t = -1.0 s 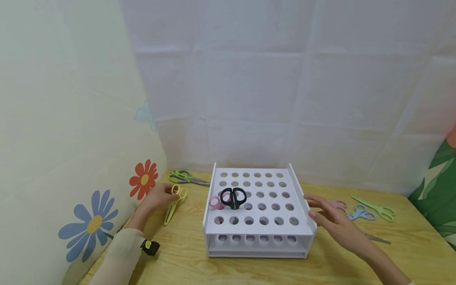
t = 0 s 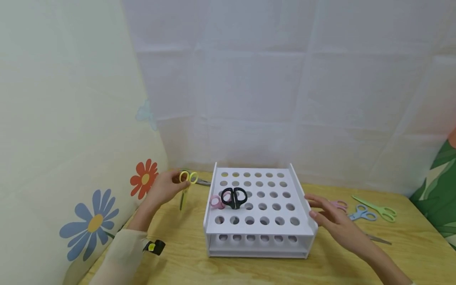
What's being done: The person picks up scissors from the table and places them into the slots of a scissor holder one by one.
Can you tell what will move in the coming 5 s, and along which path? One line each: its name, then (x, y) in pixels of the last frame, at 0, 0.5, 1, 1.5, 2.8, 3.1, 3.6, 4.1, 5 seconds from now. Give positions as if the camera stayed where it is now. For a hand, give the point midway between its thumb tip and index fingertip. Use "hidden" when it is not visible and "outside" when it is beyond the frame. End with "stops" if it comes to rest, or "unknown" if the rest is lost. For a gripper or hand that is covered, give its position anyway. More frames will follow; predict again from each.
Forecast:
small yellow scissors: (186, 184) (190, 180) (188, 173) (188, 168) (211, 177) (215, 181) (221, 186) stops
left hand: (180, 183) (184, 179) (181, 171) (180, 165) (202, 174) (206, 177) (212, 184) (211, 187) (204, 178)

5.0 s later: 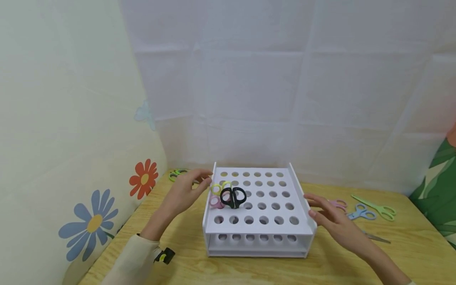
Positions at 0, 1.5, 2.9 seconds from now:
green and gray kitchen scissors: (178, 174) (190, 178) (189, 178)
left hand: (204, 177) (175, 169) (165, 178)

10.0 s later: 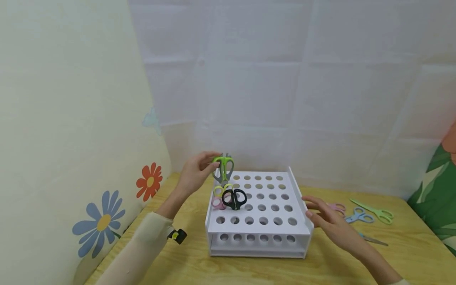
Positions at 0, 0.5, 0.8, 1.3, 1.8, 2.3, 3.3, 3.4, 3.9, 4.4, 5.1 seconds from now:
teal-handled scissors: (366, 237) (366, 237) (366, 237) (366, 237) (366, 237) (366, 237) (366, 237) (366, 237) (366, 237) (337, 231) (331, 232)
left hand: (212, 159) (203, 159) (202, 165) (209, 174) stops
right hand: (297, 205) (296, 205) (296, 204) (296, 204) (297, 205) (300, 205) (332, 216) (335, 219) (340, 227) (340, 230) (335, 230)

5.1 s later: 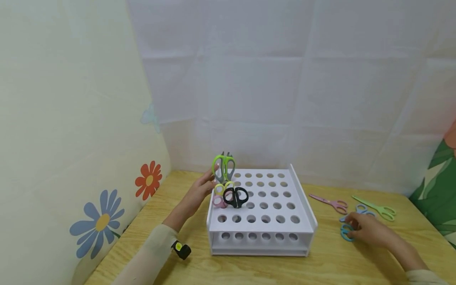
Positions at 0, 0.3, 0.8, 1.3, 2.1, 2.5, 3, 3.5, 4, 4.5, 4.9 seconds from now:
teal-handled scissors: (349, 233) (346, 232) (343, 230) (342, 230) (336, 216) (333, 208) (332, 200) (316, 182) (299, 180) (289, 187) (288, 194)
right hand: (338, 228) (334, 229) (330, 227) (326, 227) (324, 212) (323, 204) (325, 196) (316, 175) (298, 176) (285, 185) (281, 191)

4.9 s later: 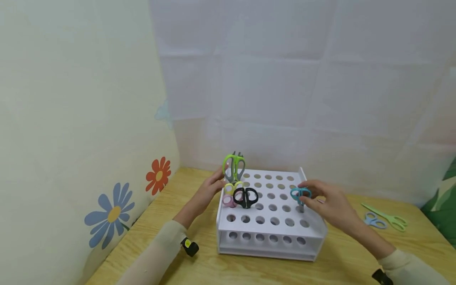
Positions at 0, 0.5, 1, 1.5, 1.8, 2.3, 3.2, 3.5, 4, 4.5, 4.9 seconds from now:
right hand: (291, 194) (291, 201) (290, 200) (290, 206) (290, 207) (290, 203) (329, 195) (338, 200) (357, 208) (364, 216) (362, 218)

